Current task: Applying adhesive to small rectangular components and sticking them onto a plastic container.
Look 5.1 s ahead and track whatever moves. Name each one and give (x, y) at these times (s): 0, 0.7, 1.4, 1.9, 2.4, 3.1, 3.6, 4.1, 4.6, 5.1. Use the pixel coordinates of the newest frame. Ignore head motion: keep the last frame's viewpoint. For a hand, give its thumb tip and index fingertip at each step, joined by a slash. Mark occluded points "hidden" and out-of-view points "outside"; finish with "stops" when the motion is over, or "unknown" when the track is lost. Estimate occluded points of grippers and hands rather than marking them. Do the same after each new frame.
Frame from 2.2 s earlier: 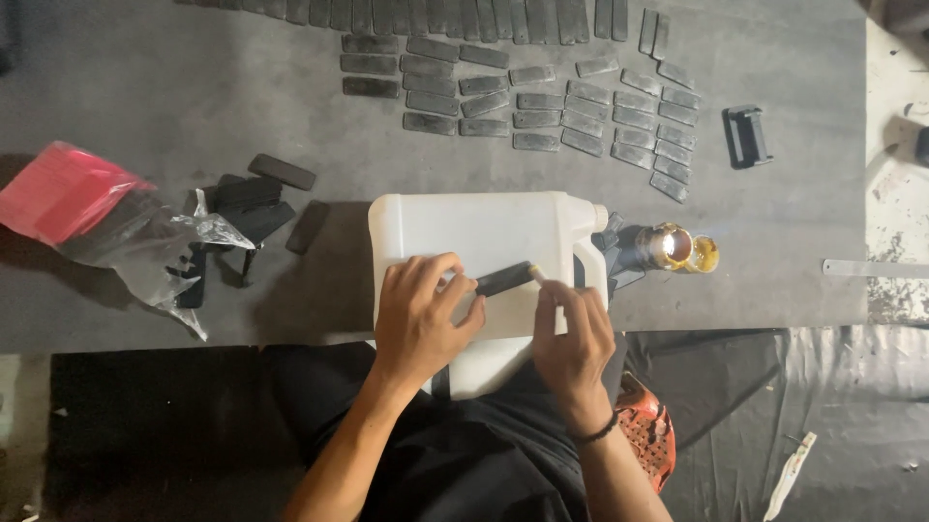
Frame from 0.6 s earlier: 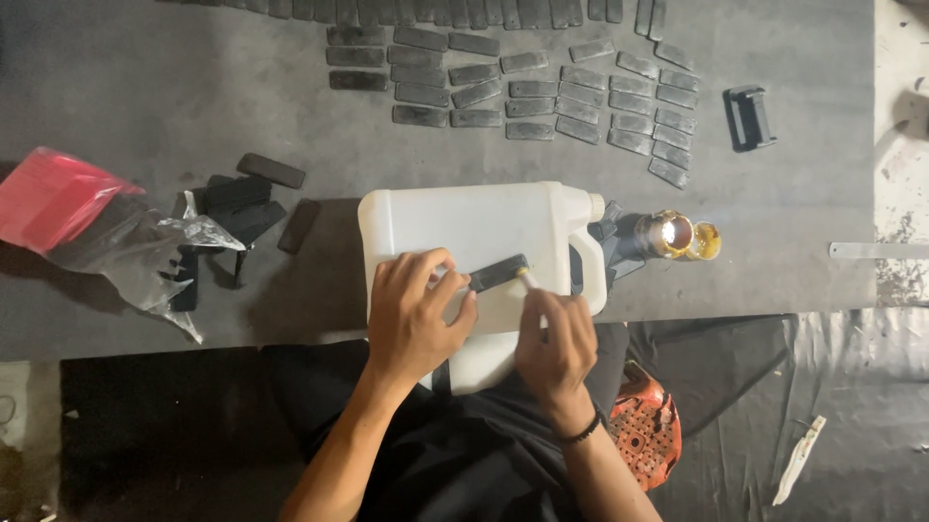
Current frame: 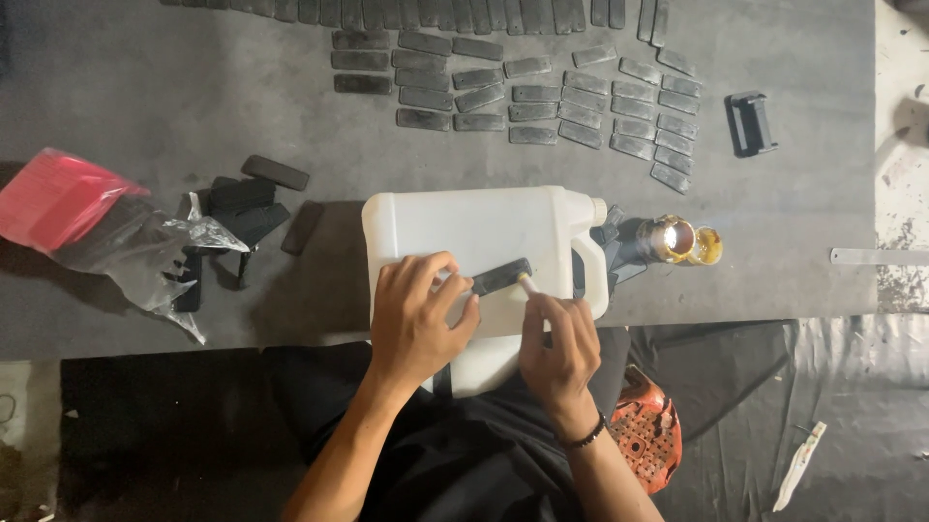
white glue applicator stick: (530, 287) (489, 291) (480, 293) (490, 315) (544, 279) (549, 270) (552, 269) (566, 263) (567, 246) (577, 250)
black rectangular strip: (502, 277) (497, 272) (497, 272) (494, 271) (500, 281) (508, 283) (507, 277) (527, 275) (531, 264) (536, 266)
left hand: (471, 294)/(467, 286) (440, 309)/(447, 279) (440, 305)/(454, 272) (437, 299)/(464, 270) (441, 313)/(476, 294) (468, 279)/(493, 243) (480, 298)/(538, 245) (470, 283)/(521, 239) (490, 291)/(523, 250) (521, 282)/(521, 247)
right hand: (540, 297)/(530, 298) (497, 303)/(489, 304) (490, 304)/(482, 305) (503, 327)/(499, 322) (565, 290)/(557, 277) (572, 284)/(564, 270) (576, 280)/(566, 265) (591, 274)/(579, 260) (592, 256)/(580, 242) (605, 262)/(593, 247)

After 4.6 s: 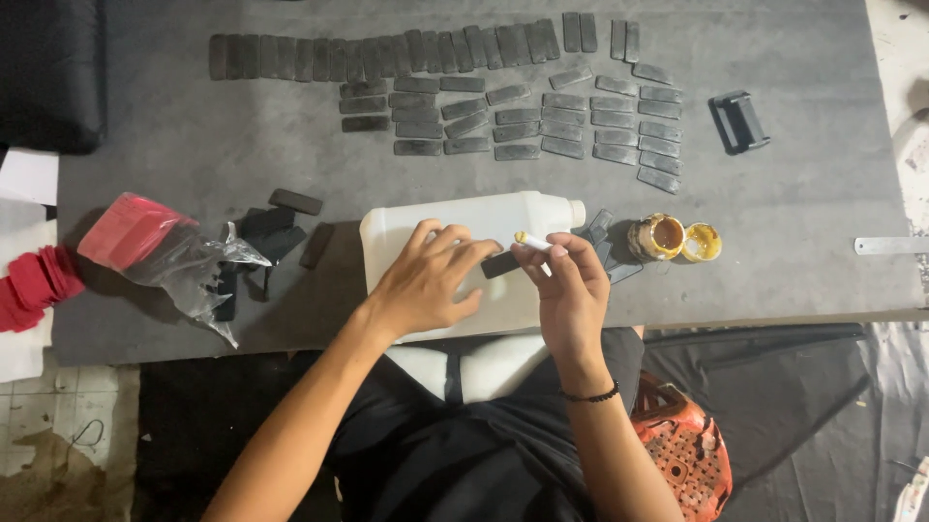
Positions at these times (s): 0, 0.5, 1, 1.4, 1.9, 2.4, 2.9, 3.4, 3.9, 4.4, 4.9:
white glue applicator stick: (534, 242) (542, 244) (538, 251) (514, 253) (532, 277) (521, 267) (552, 289) (690, 280) (677, 237) (701, 255) (698, 252)
black rectangular strip: (507, 262) (511, 264) (518, 263) (498, 267) (503, 282) (503, 277) (503, 272) (510, 273) stops
left hand: (474, 291)/(498, 251) (502, 282)/(495, 248) (499, 281)/(505, 243) (478, 288)/(481, 254) (475, 284)/(482, 259) (479, 285)/(490, 261) (482, 286)/(483, 261) (486, 292)/(482, 269) stops
right hand: (558, 250)/(547, 238) (567, 253)/(557, 241) (562, 258)/(551, 245) (536, 255)/(525, 247) (554, 281)/(544, 273) (546, 270)/(535, 260) (574, 295)/(562, 283) (699, 288)/(700, 279) (681, 239)/(681, 236) (706, 260)/(708, 258) (705, 260)/(707, 255)

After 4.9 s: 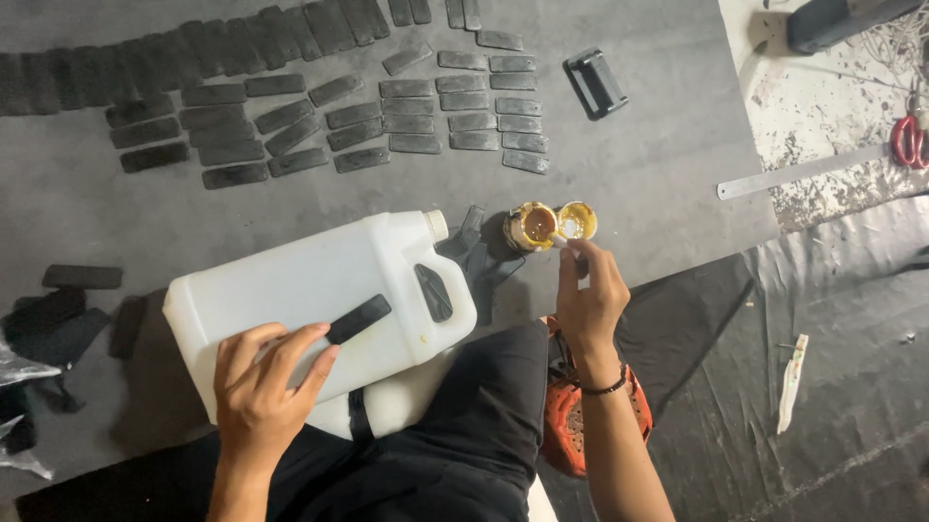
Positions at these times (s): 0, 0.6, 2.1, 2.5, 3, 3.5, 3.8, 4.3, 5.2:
white glue applicator stick: (563, 244) (651, 249) (352, 330) (362, 324) (380, 313) (371, 311) (361, 309) (379, 310) (327, 348)
black rectangular strip: (359, 319) (356, 320) (339, 326) (340, 326) (339, 326) (341, 324) (342, 323) (342, 323) (330, 328)
left hand: (331, 339)/(323, 330) (331, 340)/(320, 330) (325, 346)/(312, 324) (326, 346)/(310, 322) (321, 345)/(310, 322) (324, 345)/(314, 322) (324, 345)/(315, 321) (326, 344)/(315, 321) (319, 352)/(304, 325)
right hand: (571, 251)/(571, 246) (663, 268)/(677, 263) (364, 332)/(353, 334) (374, 321)/(363, 326) (400, 312)/(390, 317) (384, 311)/(373, 311) (373, 307)/(361, 310) (397, 310)/(383, 313) (342, 353)/(328, 355)

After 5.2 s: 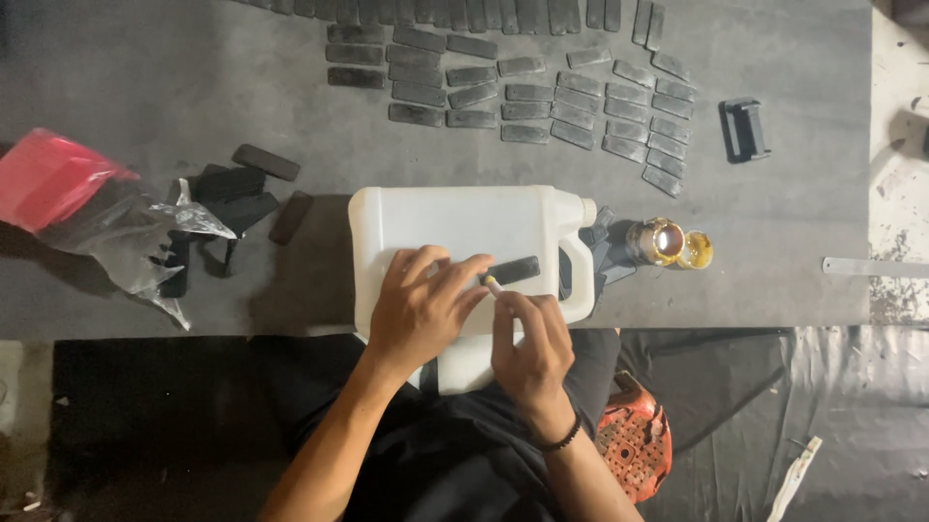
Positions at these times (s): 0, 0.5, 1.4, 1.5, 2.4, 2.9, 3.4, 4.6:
white glue applicator stick: (496, 289) (511, 281) (572, 315) (574, 309) (548, 274) (535, 237) (532, 225) (538, 230)
black rectangular strip: (511, 271) (509, 273) (511, 278) (508, 277) (362, 138) (350, 98) stops
left hand: (492, 289)/(491, 261) (444, 283)/(479, 241) (475, 288)/(490, 268) (476, 290)/(491, 267) (335, 149)/(317, 115) (323, 103)/(322, 83) (329, 110)/(331, 85) (325, 103)/(324, 79)
right hand: (506, 298)/(498, 295) (523, 284)/(515, 287) (592, 325)/(589, 319) (596, 318)/(588, 313) (572, 281)/(563, 279) (555, 243)/(552, 240) (552, 231)/(550, 227) (561, 234)/(556, 233)

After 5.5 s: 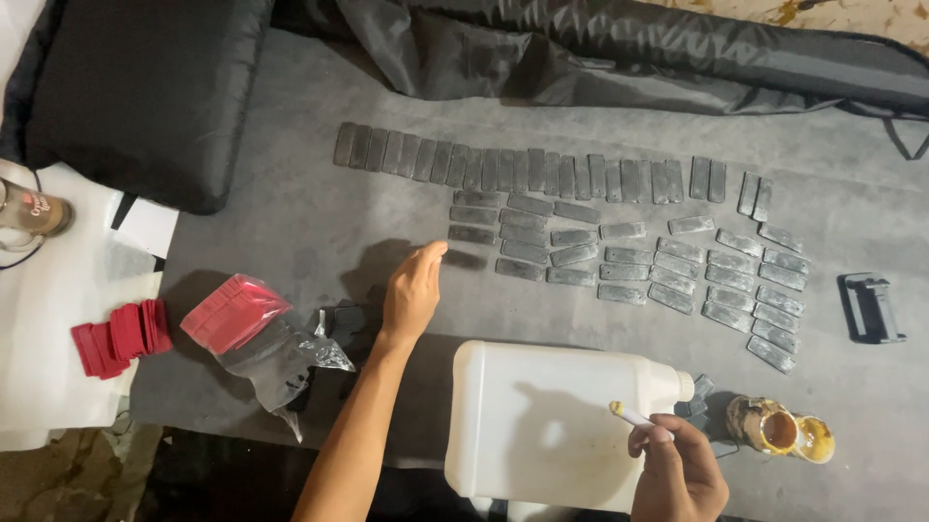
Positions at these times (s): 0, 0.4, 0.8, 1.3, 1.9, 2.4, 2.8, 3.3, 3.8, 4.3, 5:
white glue applicator stick: (631, 416) (635, 420) (637, 423) (636, 426) (645, 430) (644, 439) (612, 467) (619, 506) outside outside (831, 474)
black rectangular strip: hidden hidden hidden hidden hidden hidden (380, 404) (401, 370) (575, 455) (576, 456) (579, 447)
left hand: (438, 258)/(443, 247) (428, 261)/(442, 242) (406, 255)/(412, 238) (445, 300)/(454, 282) (453, 290)/(472, 272) (401, 346)/(402, 336) (384, 395)/(380, 385) (399, 383)/(395, 372) (554, 460)/(565, 469) (546, 463)/(556, 445) (553, 461)/(549, 435)
right hand: (658, 430)/(650, 423) (658, 434)/(650, 428) (662, 436)/(656, 429) (658, 440)/(655, 430) (671, 445)/(665, 434) (671, 454)/(664, 443) (638, 480)/(631, 471) (645, 521)/(643, 506) outside outside (848, 487)/(840, 478)

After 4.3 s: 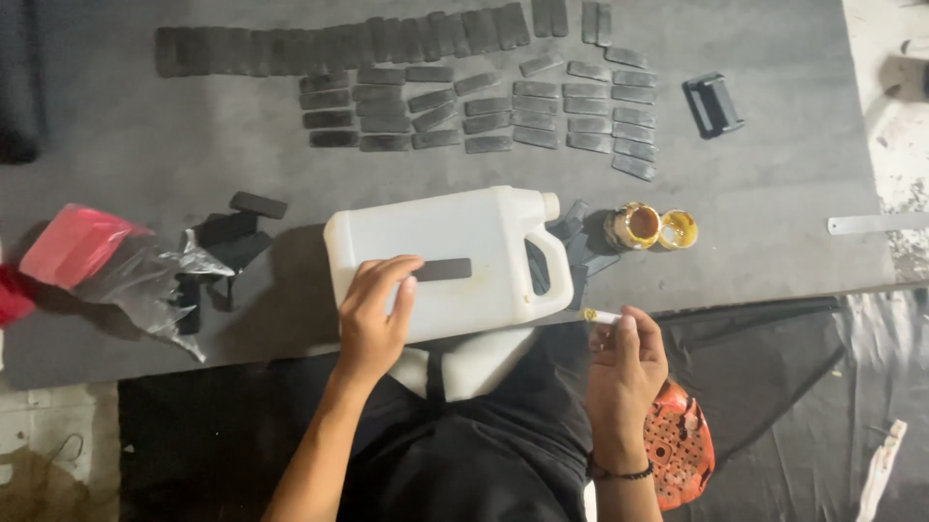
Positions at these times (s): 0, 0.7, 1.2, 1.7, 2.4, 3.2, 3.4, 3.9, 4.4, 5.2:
white glue applicator stick: (604, 318) (687, 245) (670, 227) (699, 223) (696, 249) (791, 246) (810, 253) (563, 277) (469, 262) (435, 267)
left hand: (409, 278)/(418, 263) (421, 279)/(416, 261) (431, 283)/(421, 266) (431, 284)/(424, 267) (428, 281)/(428, 264) (426, 282)/(430, 265) (428, 279)/(428, 263) (429, 281)/(429, 264) (427, 284)/(431, 261) (402, 286)/(404, 250)
right hand: (629, 320)/(623, 312) (700, 250)/(694, 246) (677, 228)/(675, 228) (714, 224)/(712, 228) (711, 255)/(709, 257) (808, 265)/(807, 249) (850, 272)/(831, 256) (587, 288)/(589, 276) (479, 268)/(474, 259) (445, 276)/(435, 271)

